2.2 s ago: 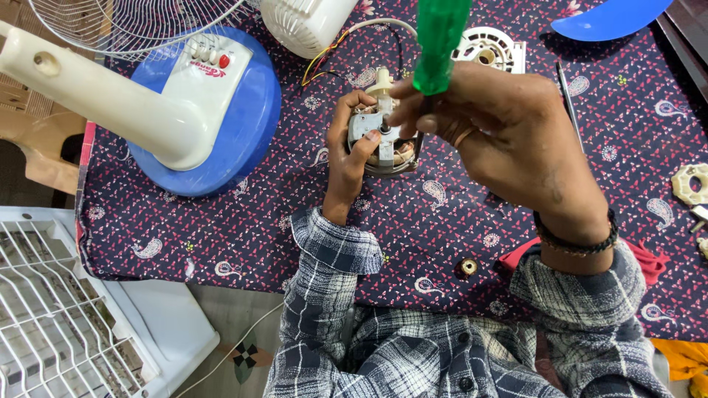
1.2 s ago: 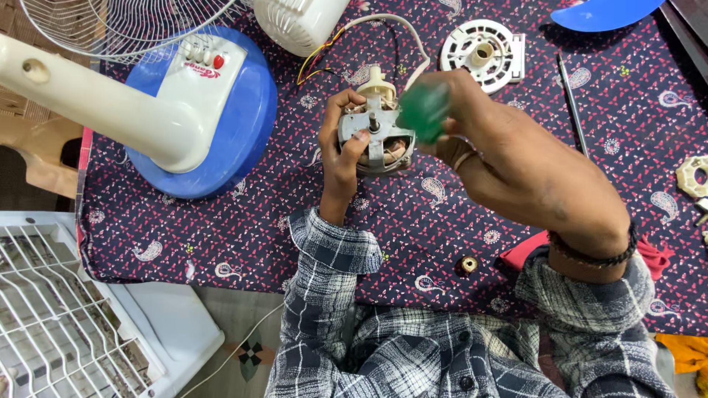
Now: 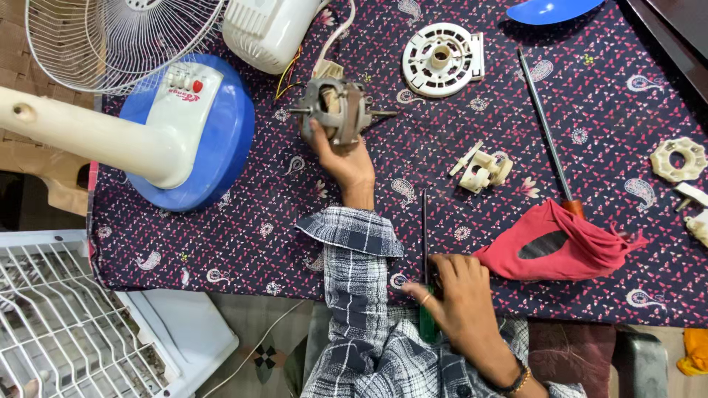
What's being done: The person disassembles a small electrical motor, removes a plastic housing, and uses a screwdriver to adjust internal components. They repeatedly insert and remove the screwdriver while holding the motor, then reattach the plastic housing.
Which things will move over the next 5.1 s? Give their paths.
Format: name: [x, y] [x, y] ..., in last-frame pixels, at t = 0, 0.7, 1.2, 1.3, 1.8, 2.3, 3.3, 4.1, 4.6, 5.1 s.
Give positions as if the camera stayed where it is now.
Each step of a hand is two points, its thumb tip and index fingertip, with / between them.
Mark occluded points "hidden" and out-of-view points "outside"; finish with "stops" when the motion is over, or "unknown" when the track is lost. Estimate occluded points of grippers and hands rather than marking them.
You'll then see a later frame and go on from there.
grey metal fan motor with cord and plastic bracket: [334, 112] [343, 157] [432, 167] [423, 167] [413, 145] [391, 155] [379, 161] stops
green-handled screwdriver: [426, 282] [449, 250] [488, 220] [488, 224] [491, 222] [463, 222] [477, 221] [472, 220] [466, 219] [475, 221]
left hand: [310, 125]/[306, 103] [330, 178]/[320, 173] [421, 194]/[412, 180] [427, 187]/[404, 168] [466, 185]/[467, 162] [414, 180]/[394, 131] [442, 188]/[447, 181] [440, 187]/[452, 185] [432, 180]/[445, 184] [446, 189]/[459, 185]
right hand: [412, 287]/[434, 257] [453, 259]/[457, 250] [486, 235]/[489, 227] [483, 238]/[487, 229] [481, 248]/[489, 214] [465, 249]/[470, 222] [491, 237]/[499, 223] [485, 235]/[493, 221] [507, 247]/[522, 234] [517, 247]/[531, 237]

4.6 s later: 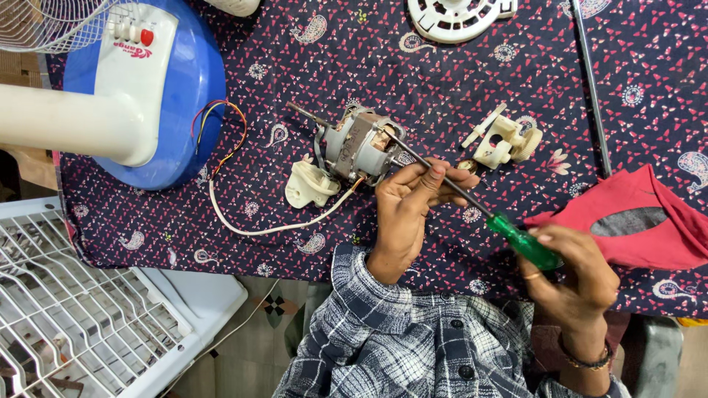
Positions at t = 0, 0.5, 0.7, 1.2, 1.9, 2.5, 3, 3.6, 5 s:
green-handled screwdriver: [478, 207] [490, 205] [495, 206] [494, 208] [487, 206] [486, 205] [495, 204] [492, 200] [501, 196]
left hand: [437, 167]/[455, 169] [454, 180]/[472, 170] [458, 180]/[475, 173] [402, 168]/[372, 136] [406, 161]/[372, 108] [405, 161]/[373, 108] [404, 160]/[373, 109] [400, 157]/[377, 106] [390, 144]/[395, 134]
right hand: [525, 243]/[545, 234] [538, 241]/[556, 232] [539, 238]/[558, 231] [502, 230]/[510, 205] [496, 228]/[498, 202] [496, 227]/[500, 204] [509, 233]/[514, 205] [507, 227]/[507, 200] [522, 222]/[512, 201]

